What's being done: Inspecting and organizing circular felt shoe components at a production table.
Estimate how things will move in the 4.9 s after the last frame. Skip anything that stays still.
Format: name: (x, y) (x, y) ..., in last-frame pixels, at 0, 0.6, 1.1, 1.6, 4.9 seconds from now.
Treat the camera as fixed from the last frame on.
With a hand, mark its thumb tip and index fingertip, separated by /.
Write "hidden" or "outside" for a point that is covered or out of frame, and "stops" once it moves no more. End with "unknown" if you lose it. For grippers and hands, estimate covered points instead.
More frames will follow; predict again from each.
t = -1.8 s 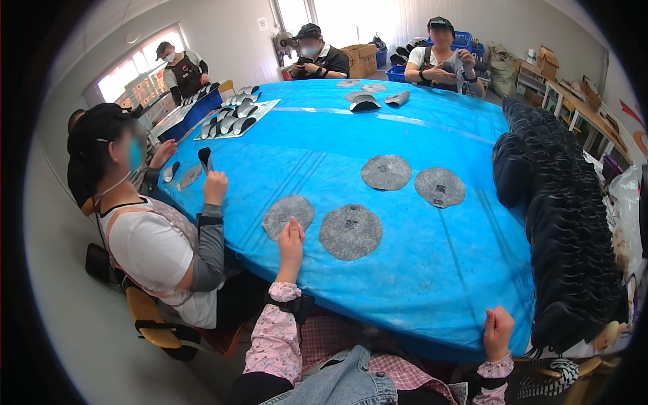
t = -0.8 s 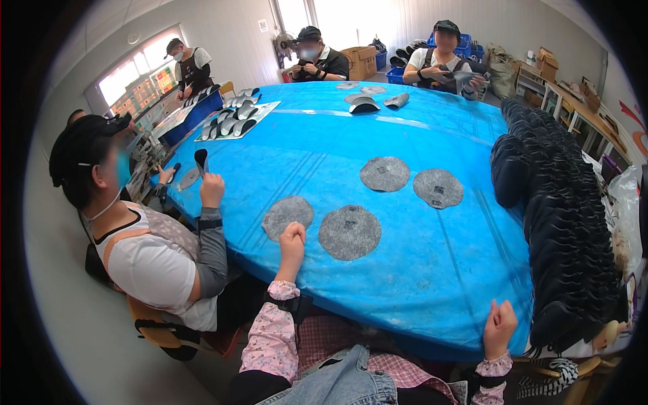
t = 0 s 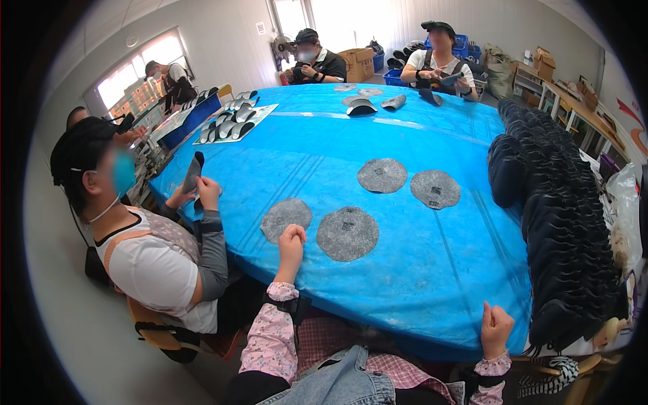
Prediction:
right hand: (487, 302)/(495, 321) (490, 303)/(489, 314) (486, 303)/(488, 302) (484, 304)/(489, 303) unknown

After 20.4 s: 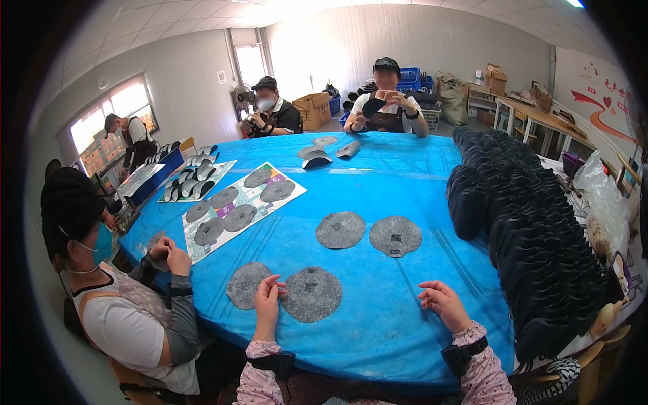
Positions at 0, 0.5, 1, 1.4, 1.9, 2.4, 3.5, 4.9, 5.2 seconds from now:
gray felt disc: (311, 295) (311, 295) (311, 295) (315, 294) (330, 299) (347, 309) stops
gray felt disc: (239, 218) (239, 218) (239, 218) (239, 218) (239, 218) (239, 218) (281, 235) (463, 259) (469, 263)
gray felt disc: (209, 232) (209, 232) (209, 232) (209, 232) (209, 232) (209, 232) (209, 232) (432, 335) (430, 338)

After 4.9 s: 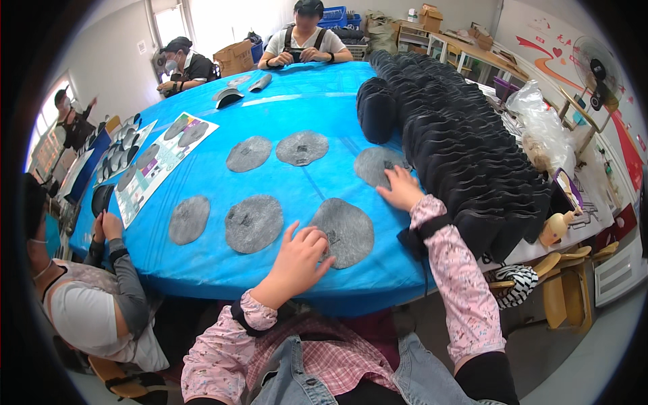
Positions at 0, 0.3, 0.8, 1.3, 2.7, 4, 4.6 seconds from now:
gray felt disc: (249, 154) (249, 154) (249, 154) (249, 154) (249, 154) (277, 122) (265, 121)
gray felt disc: (302, 148) (302, 148) (302, 148) (302, 148) (307, 153) (327, 154) (327, 154)
gray felt disc: (341, 233) (332, 230) (321, 228) (342, 216) (353, 217) stops
left hand: (329, 258)/(325, 248) (336, 259)/(336, 236) (324, 243)/(312, 201) (270, 249)/(266, 224) (317, 145)/(320, 138) (284, 137)/(281, 114) (179, 184)/(167, 179)
right hand: (378, 187)/(386, 170) (388, 175)/(390, 165) (353, 258)/(350, 238) (361, 247)/(369, 220) (368, 255)/(376, 230) (373, 255)/(376, 234) (386, 251)/(394, 229)

